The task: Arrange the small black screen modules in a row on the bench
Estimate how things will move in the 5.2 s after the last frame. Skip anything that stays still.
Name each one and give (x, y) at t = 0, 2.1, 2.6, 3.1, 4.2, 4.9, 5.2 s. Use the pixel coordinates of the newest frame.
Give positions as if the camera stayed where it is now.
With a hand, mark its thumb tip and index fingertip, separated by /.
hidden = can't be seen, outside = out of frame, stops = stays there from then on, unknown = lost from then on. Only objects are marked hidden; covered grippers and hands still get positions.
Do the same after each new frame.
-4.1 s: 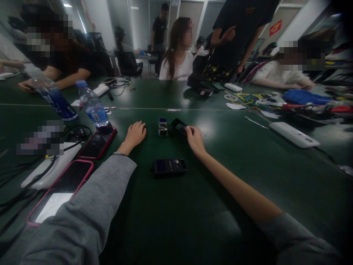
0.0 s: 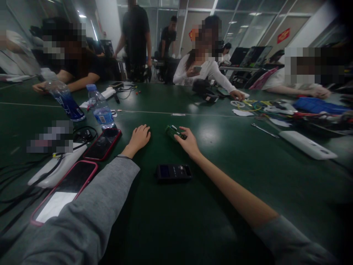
black module casing: hidden hidden hidden (266, 161) (167, 138) stops
green circuit board with screen: (175, 133) hidden hidden (268, 157) (167, 134) stops

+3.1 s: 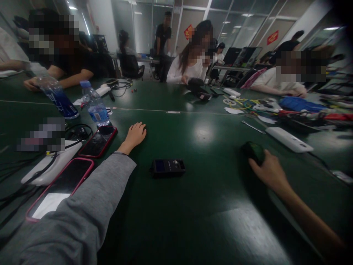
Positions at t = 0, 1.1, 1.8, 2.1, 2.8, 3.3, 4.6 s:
black module casing: (253, 155) (162, 135) (162, 135) (162, 136) (162, 136) (162, 136) (159, 131)
green circuit board with screen: (255, 151) (163, 131) (162, 130) (161, 130) (161, 130) (161, 130) (159, 127)
black module casing with white markings: (168, 167) (168, 167) (168, 167) (168, 167) (192, 154) (187, 128) (189, 128)
left hand: (145, 130)/(145, 125) (145, 130)/(145, 125) (145, 130)/(146, 125) (145, 130)/(145, 124) (145, 130)/(145, 125) (149, 123)/(148, 121) (158, 129)/(155, 123)
right hand: (247, 157)/(256, 150) (164, 139)/(166, 127) (165, 139)/(162, 137) (166, 136)/(162, 133) (194, 162)/(192, 145) (187, 134)/(193, 123) (160, 131)/(168, 126)

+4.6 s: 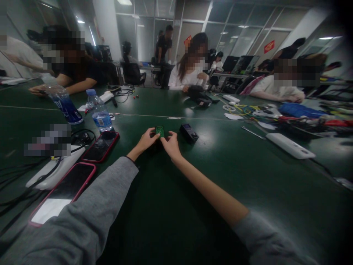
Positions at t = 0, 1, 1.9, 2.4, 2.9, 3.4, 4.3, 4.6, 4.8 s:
black module casing with white markings: (189, 134) (189, 134) (189, 134) (187, 133) (187, 134) (197, 136) (206, 137) (185, 135) (185, 135)
left hand: (159, 135)/(156, 128) (153, 137)/(158, 131) (149, 135)/(153, 131) (166, 146)/(161, 127) (165, 148)/(163, 129) (144, 132)/(145, 125) (143, 134)/(142, 129) stops
right hand: (160, 137)/(168, 131) (166, 139)/(159, 131) (156, 142)/(161, 131) (186, 136)/(191, 125) (184, 140)/(187, 130) (197, 141)/(200, 132) (205, 142)/(209, 133) (184, 141)/(187, 131) (183, 141)/(186, 131)

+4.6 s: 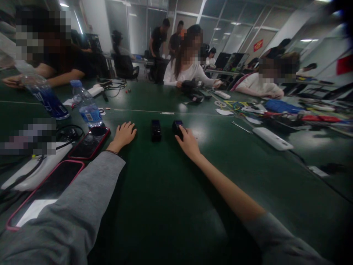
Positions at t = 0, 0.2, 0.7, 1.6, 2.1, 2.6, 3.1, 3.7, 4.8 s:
black module casing: (156, 130) (156, 130) (156, 130) (156, 130) (156, 130) (156, 130) (154, 129) (171, 129) (170, 130)
black module casing with white markings: (178, 130) (178, 129) (185, 129) (173, 130) (175, 130) (187, 131) (188, 131) (188, 131) (185, 131)
green circuit board with screen: hidden hidden hidden (186, 127) (186, 127) (200, 128) stops
right hand: (177, 135)/(180, 126) (176, 135)/(179, 125) (183, 135)/(186, 126) (170, 136)/(173, 127) (171, 137)/(176, 126) (183, 135)/(190, 124) (150, 136)/(155, 123) (169, 136)/(173, 125) (182, 138)/(181, 126)

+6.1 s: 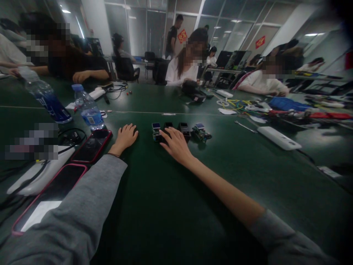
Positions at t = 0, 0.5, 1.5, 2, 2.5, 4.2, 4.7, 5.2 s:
black module casing with white markings: (184, 131) (184, 131) (184, 131) (184, 131) (184, 131) hidden hidden (268, 173)
green circuit board with screen: (201, 132) (201, 132) (210, 134) (252, 159) (340, 210) hidden hidden hidden
right hand: (162, 144)/(160, 132) (161, 139)/(160, 129) (208, 135)/(211, 127) unknown

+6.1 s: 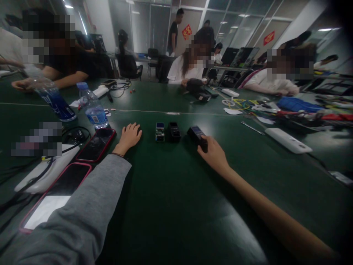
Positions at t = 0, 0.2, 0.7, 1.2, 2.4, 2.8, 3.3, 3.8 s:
black module casing with white markings: (198, 138) (206, 154) (167, 172) stops
right hand: (198, 146)/(201, 137) (209, 165)/(209, 153) (178, 154)/(173, 145) (163, 145)/(162, 136) (180, 132)/(182, 128) (178, 134)/(183, 128) unknown

